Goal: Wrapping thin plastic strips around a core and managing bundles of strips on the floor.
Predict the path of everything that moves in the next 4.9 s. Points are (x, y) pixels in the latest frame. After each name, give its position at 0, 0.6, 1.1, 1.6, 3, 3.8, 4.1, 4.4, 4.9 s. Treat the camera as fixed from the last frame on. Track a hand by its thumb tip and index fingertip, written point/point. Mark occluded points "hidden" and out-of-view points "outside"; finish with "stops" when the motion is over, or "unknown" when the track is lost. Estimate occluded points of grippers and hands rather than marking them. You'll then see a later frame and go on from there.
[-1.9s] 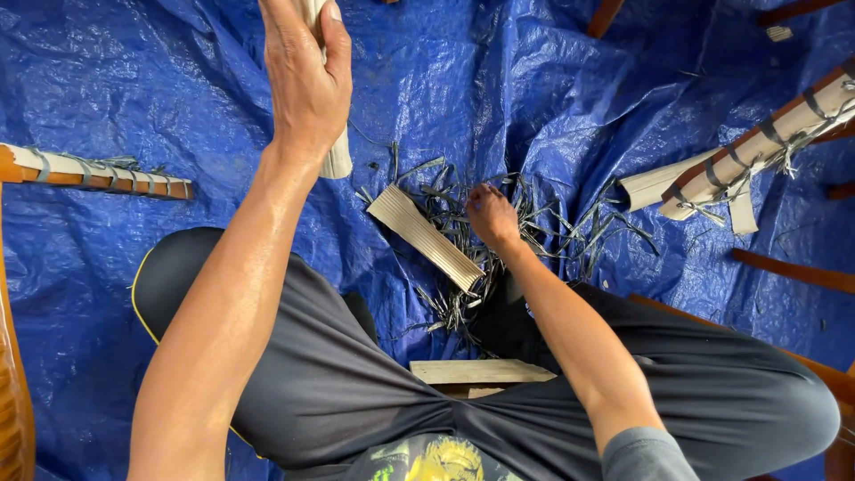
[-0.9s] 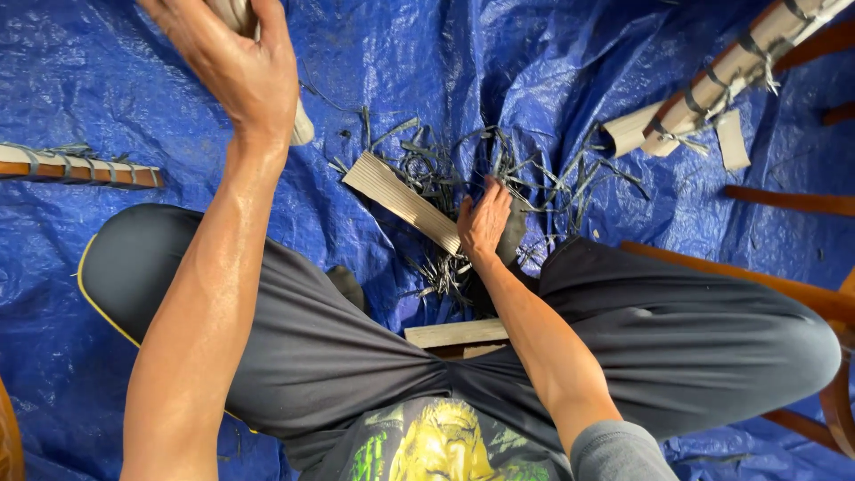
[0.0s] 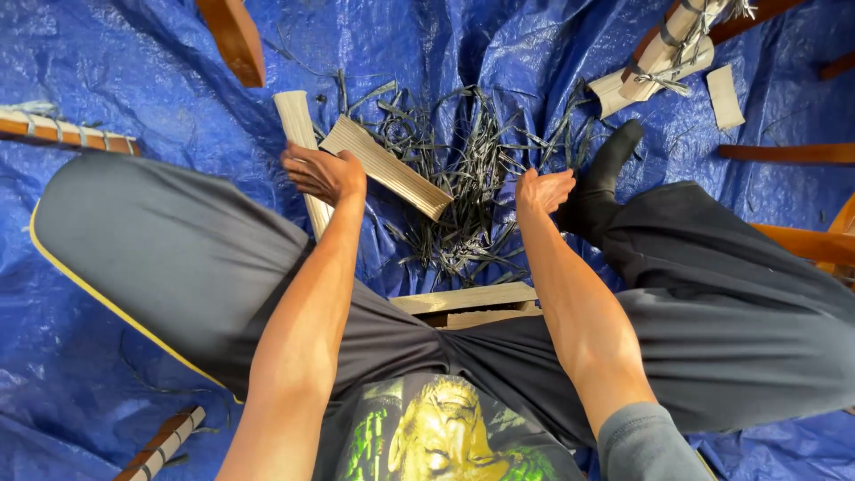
long cardboard strip: (309, 167) (298, 197) stops
shorter corrugated cardboard strip: (387, 167) (354, 192) (312, 100) (319, 109) stops
tangled pile of gray plastic strips: (457, 180) (457, 180) (445, 194) (432, 182) (411, 127) stops
bundle of gray plastic strips: hidden hidden hidden hidden (466, 179) (505, 32) (471, 24) (497, 1) (393, 80)
left hand: (337, 159)/(280, 151) (372, 179)/(325, 170) (359, 143)/(306, 106) (430, 232)/(386, 238) (396, 148)/(370, 137) (378, 150)/(364, 158) (378, 200)/(381, 195) (392, 119)/(391, 117) (375, 52)/(408, 63)
right hand: (535, 169)/(566, 175) (540, 195)/(579, 194) (438, 187)/(448, 187) (477, 229)/(515, 229) (459, 184)/(464, 180) (515, 32)/(508, 50) (503, 23)/(491, 32) (490, 9)/(481, 35) (407, 104)/(423, 109)

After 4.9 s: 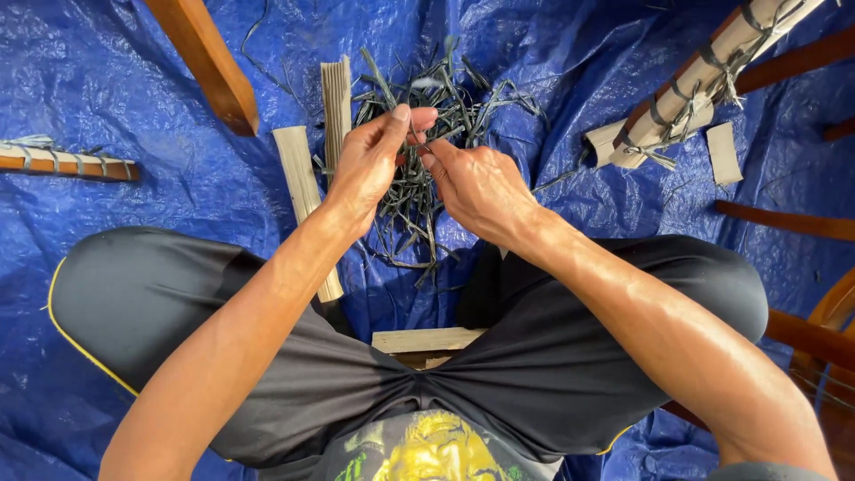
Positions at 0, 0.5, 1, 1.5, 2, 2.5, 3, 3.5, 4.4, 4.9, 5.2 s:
bundle of gray plastic strips: (417, 136) (399, 109) (424, 113) (408, 105) (401, 105) (413, 107) (416, 107) (421, 101) (505, 50) (487, 62) (470, 74)
left hand: (405, 111)/(433, 120) (399, 110)/(417, 126) (427, 132)/(447, 154) (399, 105)/(403, 116) (403, 108)/(411, 130) (422, 120)/(428, 138) (429, 120)/(436, 138) (434, 115)/(448, 117) (342, 197)/(355, 189) (365, 167)/(365, 165) (364, 190)/(358, 179)
right hand: (427, 160)/(441, 165) (428, 121)/(414, 102) (431, 80)/(413, 101) (422, 99)/(420, 109) (412, 118)/(412, 110) (413, 102)/(402, 100) (423, 101)/(419, 107) (424, 91)/(427, 97) (506, 34)/(513, 47) (450, 63)/(472, 58) (441, 83)/(456, 81)

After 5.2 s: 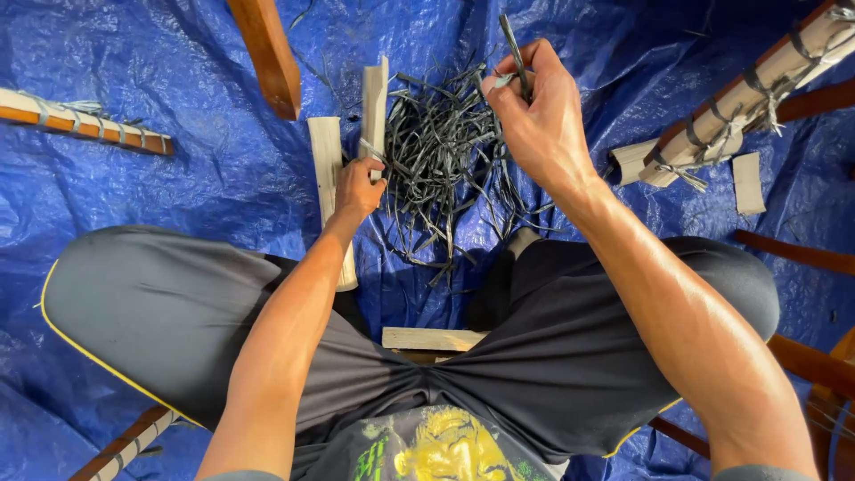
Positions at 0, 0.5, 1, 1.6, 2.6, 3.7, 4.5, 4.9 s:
shorter corrugated cardboard strip: (373, 120) (285, 163) (234, 180) stops
bundle of gray plastic strips: (521, 73) (485, 78) (488, 69) (474, 86) (457, 100) (449, 97) (461, 79) (467, 80)
left hand: (385, 180)/(381, 168) (302, 195)/(281, 183) (384, 167)/(374, 156) (441, 107)/(433, 61) (408, 55)/(405, 33) (414, 48)/(430, 39) (436, 64)/(438, 48) (445, 81)/(453, 61)
right hand: (490, 80)/(504, 80) (459, 80)/(473, 81) (482, 64)/(483, 100) (466, 83)/(460, 100) (453, 85)/(424, 102) (453, 93)/(437, 129) (459, 81)/(441, 105) (461, 77)/(448, 106)

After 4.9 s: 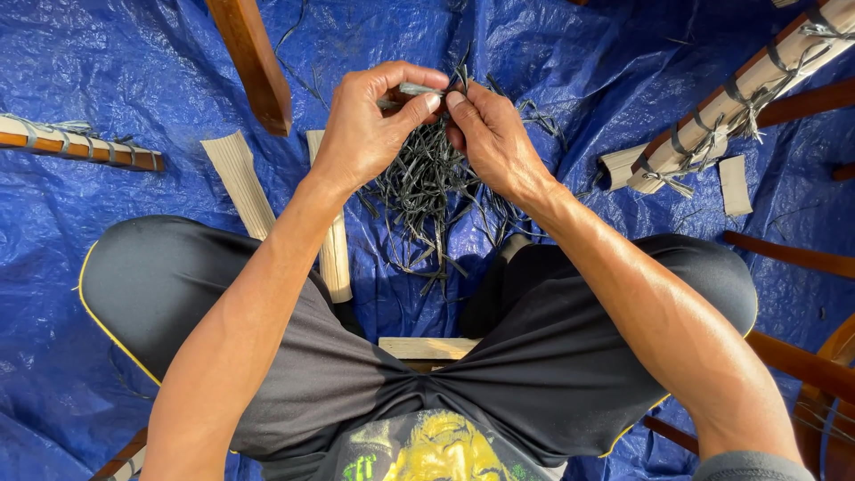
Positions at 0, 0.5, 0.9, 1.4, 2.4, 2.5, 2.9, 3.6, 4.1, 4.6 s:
bundle of gray plastic strips: (457, 96) (453, 96) (456, 98) (453, 97) (469, 88) (468, 86) (457, 90) (497, 81) (496, 85) (527, 47)
left hand: (436, 97)/(443, 79) (431, 84)/(431, 70) (443, 104)/(448, 79) (437, 92)/(433, 87) (472, 132)/(453, 85) (464, 115)/(454, 92) (449, 107)/(445, 100) (420, 141)/(414, 127) (404, 125)/(400, 119) (479, 92)/(486, 91)
right hand: (451, 93)/(440, 120) (449, 96)/(437, 119) (459, 95)/(442, 117) (456, 98)/(430, 113) (473, 80)/(457, 94) (469, 79)/(459, 98) (457, 87)/(448, 110) (482, 66)/(475, 102) (484, 75)/(476, 110) (517, 38)/(497, 43)

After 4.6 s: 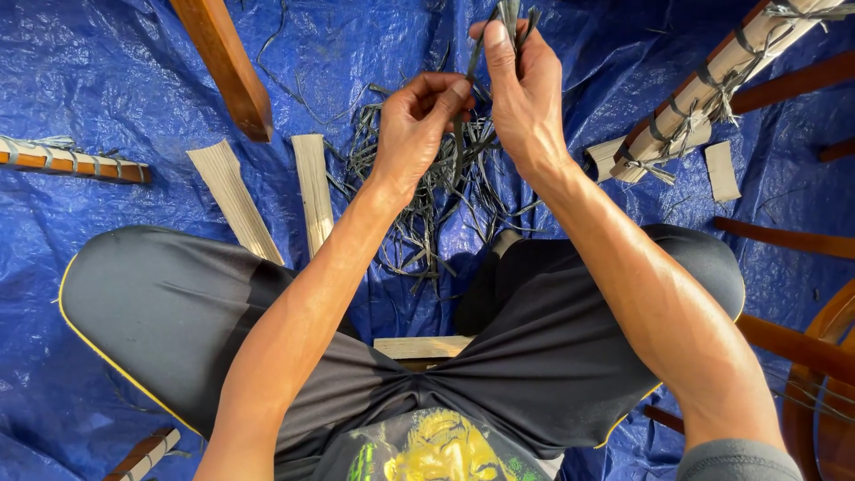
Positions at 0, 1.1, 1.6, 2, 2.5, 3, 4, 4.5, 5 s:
bundle of gray plastic strips: (508, 40) (648, 87) (806, 139) (690, 126) (586, 95) (610, 102) (649, 101) (650, 101) (554, 110)
left hand: (462, 87)/(469, 86) (457, 203)/(458, 189) (536, 254)/(537, 227) (497, 169)/(503, 160) (492, 202)/(504, 190) (484, 212)/(496, 202) (490, 183)/(490, 164) (468, 151)/(466, 143) (456, 143)/(457, 132)
right hand: (496, 31)/(477, 37) (706, 27)/(661, 52) outside/(800, 122) (692, 85)/(664, 106) (613, 52)/(570, 55) (660, 38)/(615, 50) (672, 35)/(636, 63) (660, 51)/(628, 69) (564, 65)/(522, 73)

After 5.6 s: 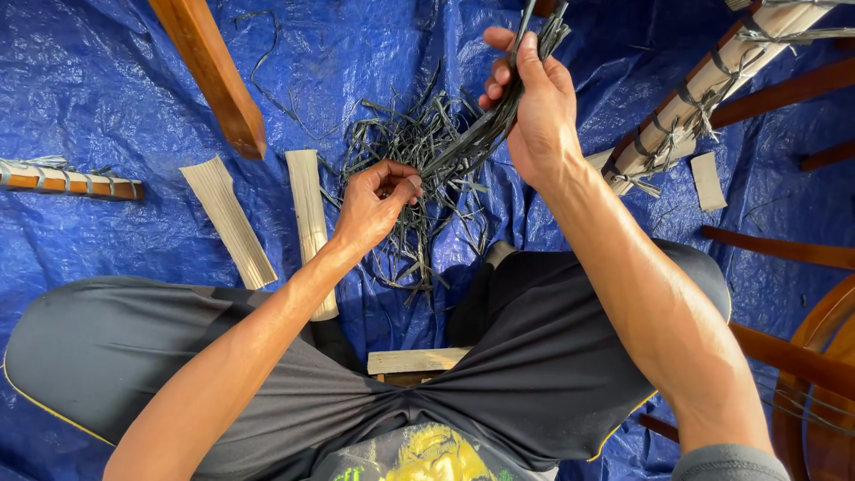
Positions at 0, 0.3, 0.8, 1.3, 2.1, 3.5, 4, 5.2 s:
bundle of gray plastic strips: (505, 104) (512, 101) (527, 83) (508, 83) (476, 118) (480, 112) (465, 109) (429, 139)
left hand: (416, 181)/(418, 179) (416, 192)/(417, 190) (370, 184)/(369, 170) (368, 179)/(369, 175) (390, 125)/(395, 109) (423, 152)/(426, 123) (391, 99)/(397, 96) (420, 129)/(406, 122)
right hand: (529, 34)/(490, 39) (547, 22)/(503, 30) (527, 23)/(502, 57) (482, 48)/(475, 66) (462, 74)/(428, 85) (471, 61)/(445, 77) (453, 75)/(432, 87) (441, 91)/(410, 165)

